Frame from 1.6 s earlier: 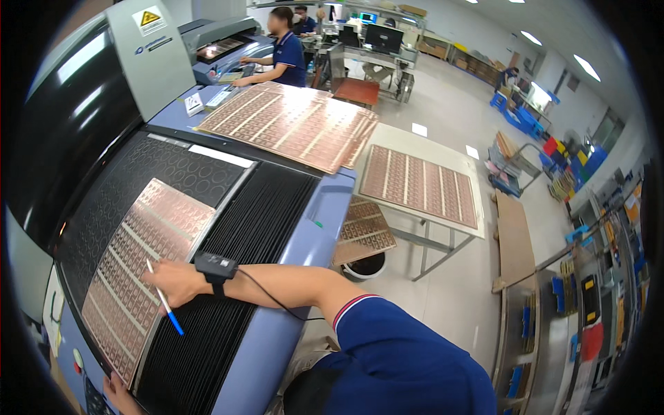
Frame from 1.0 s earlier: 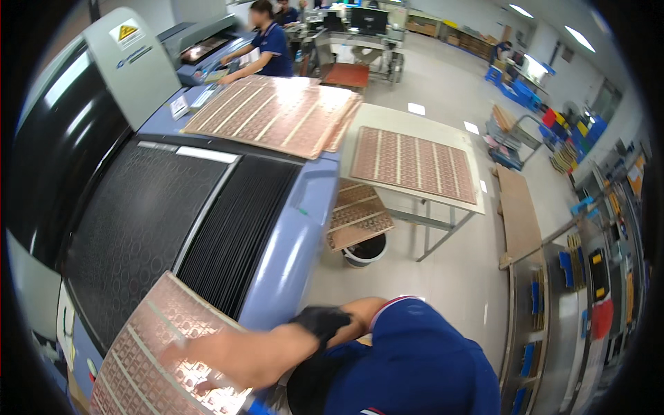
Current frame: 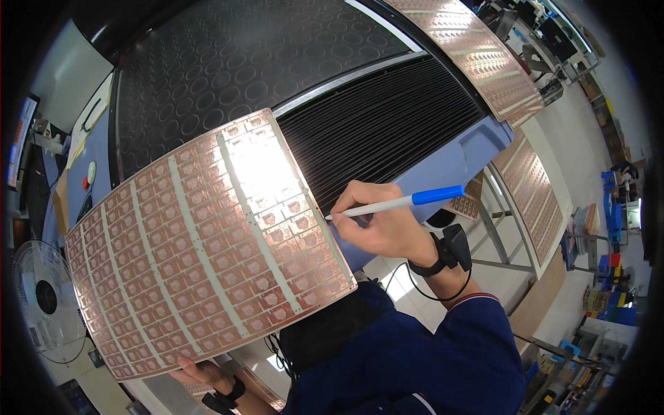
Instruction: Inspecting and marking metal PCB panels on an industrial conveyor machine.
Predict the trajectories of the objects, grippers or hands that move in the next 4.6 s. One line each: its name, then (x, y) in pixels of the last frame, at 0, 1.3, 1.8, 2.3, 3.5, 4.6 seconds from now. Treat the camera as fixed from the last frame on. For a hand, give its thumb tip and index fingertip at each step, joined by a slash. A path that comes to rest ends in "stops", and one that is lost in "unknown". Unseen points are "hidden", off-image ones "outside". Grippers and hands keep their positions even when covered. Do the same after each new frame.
white pen with blue cap: (394, 203) (432, 188) (444, 181) (543, 202) (579, 319) (273, 151)
copper PCB panel: (197, 249) (196, 280) outside (222, 396) stops
copper PCB panel: (530, 195) (530, 195) (530, 189) (529, 182) (607, 179) (190, 112)
left hand: (178, 359)/(153, 345) (183, 390)/(161, 375) outside (264, 394)/(261, 393) (121, 223)/(130, 206) (167, 221)/(150, 206)
right hand: (340, 219)/(343, 217) (378, 206)/(383, 202) (405, 189)/(412, 188) (522, 183)/(529, 172) (597, 273)/(596, 264) (248, 158)/(241, 127)

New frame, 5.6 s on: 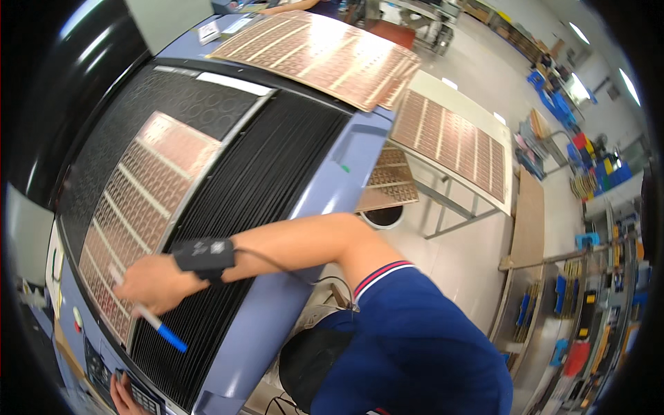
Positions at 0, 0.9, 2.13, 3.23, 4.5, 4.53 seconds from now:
white pen with blue cap: (147, 314) (141, 339) (155, 347) (150, 346) (145, 347) (145, 347)
left hand: (118, 379)/(116, 371) (147, 344)/(140, 340) (150, 347)/(142, 338) (149, 349)/(141, 341) stops
right hand: (146, 316)/(140, 291) (149, 353)/(142, 343) (156, 355)/(146, 346) (153, 359)/(146, 351) stops

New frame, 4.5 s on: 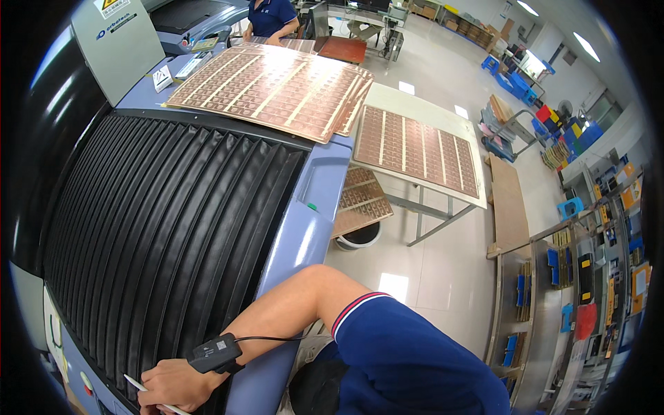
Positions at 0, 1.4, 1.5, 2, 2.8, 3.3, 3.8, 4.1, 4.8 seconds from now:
white pen with blue cap: (156, 397) (176, 400) (177, 400) (161, 377) (145, 289) (148, 259) (128, 211) (173, 288) (180, 320)
copper PCB panel: hidden hidden hidden hidden (95, 305) (94, 322) (63, 317) (106, 332) (102, 343)
left hand: (158, 400)/(149, 394) (160, 393)/(150, 387) (159, 393)/(150, 387) (134, 394)/(132, 393) (135, 388)/(117, 396) (114, 409)/(103, 407) (125, 393)/(105, 392) (142, 379)/(130, 375) (149, 391)/(146, 393)
right hand: (166, 410)/(155, 401) (167, 405)/(157, 397) (168, 405)/(158, 398) (150, 377)/(138, 368) (131, 293)/(116, 271) (127, 257)/(119, 247) (108, 235)/(111, 252) (151, 298)/(138, 280) (172, 338)/(152, 311)

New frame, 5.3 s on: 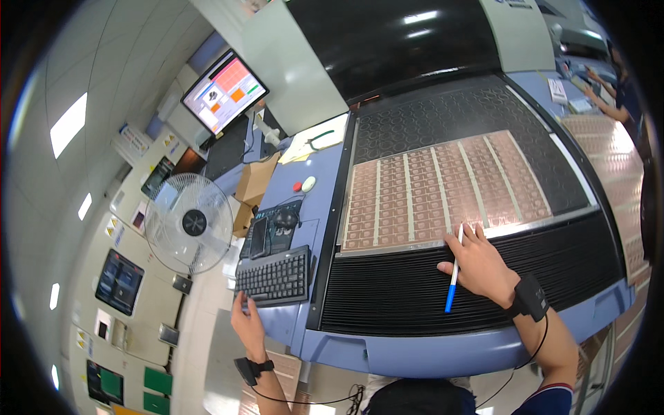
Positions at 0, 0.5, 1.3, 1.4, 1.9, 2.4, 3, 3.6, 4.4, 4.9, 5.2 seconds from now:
white pen with blue cap: (455, 270) (463, 266) (473, 294) (469, 294) (466, 295) stops
copper PCB panel: (441, 192) (441, 190) (324, 175) stops
left hand: (256, 301)/(247, 293) (267, 280)/(262, 279) (434, 274)/(430, 268) (436, 277)/(430, 273) stops
right hand: (445, 266)/(453, 236) (451, 265)/(456, 234) (448, 276)/(442, 259) (442, 275)/(439, 255) (437, 277)/(437, 257) stops

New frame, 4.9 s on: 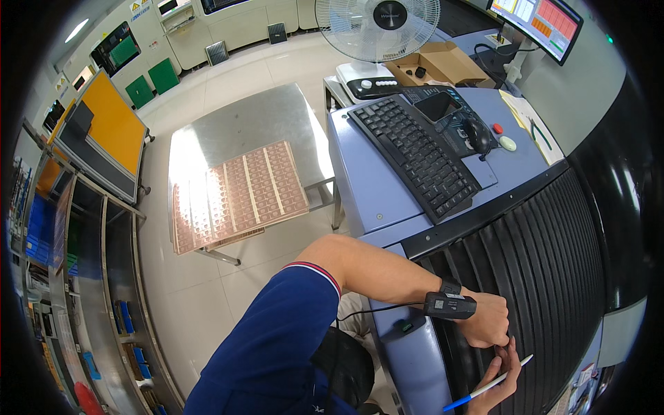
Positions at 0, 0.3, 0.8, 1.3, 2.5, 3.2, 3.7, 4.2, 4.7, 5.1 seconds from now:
white pen with blue cap: (490, 385) (490, 384) (490, 384) (490, 385) (489, 384) (524, 380) (525, 371) outside outside outside
copper PCB panel: (590, 231) (590, 231) (590, 231) (590, 231) (590, 231) (539, 280) (556, 275) (446, 274) (432, 272) (429, 270)
left hand: (486, 343)/(487, 333) (486, 342)/(487, 333) (486, 341)/(487, 334) (486, 342)/(487, 334) (485, 342)/(486, 334) (501, 256)/(509, 232) (530, 287)/(528, 223) (359, 246)/(365, 199) (365, 236)/(358, 180) (360, 230)/(354, 173)

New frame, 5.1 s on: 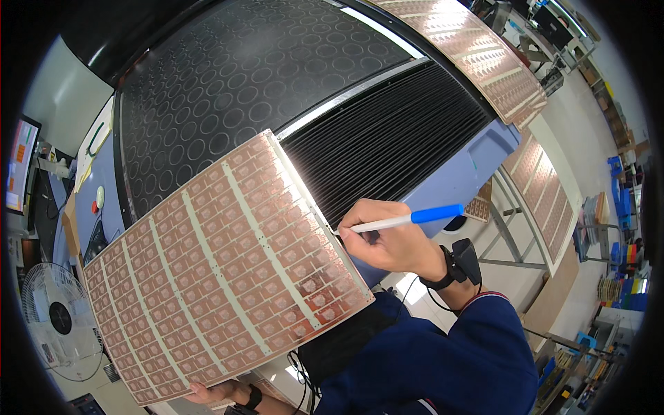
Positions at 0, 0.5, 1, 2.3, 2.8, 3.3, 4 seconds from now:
white pen with blue cap: (399, 220) (401, 221) (401, 215) (433, 180) (496, 193) (517, 208) (565, 252)
copper PCB panel: (218, 272) (220, 272) (219, 274) (245, 412) (245, 409) (222, 389) (222, 389)
copper PCB panel: (541, 190) (541, 190) (541, 190) hidden hidden (543, 193) (545, 203)
left hand: (190, 384)/(164, 378) (191, 382)/(166, 375) (191, 383)/(166, 378) outside outside/(283, 410) (223, 411)/(224, 406) (148, 243)/(154, 232)
right hand: (347, 234)/(347, 232) (350, 240)/(352, 239) (353, 245)/(357, 243) (394, 191)/(396, 196) (472, 185)/(466, 183) (519, 202)/(526, 199) (563, 234)/(562, 230)

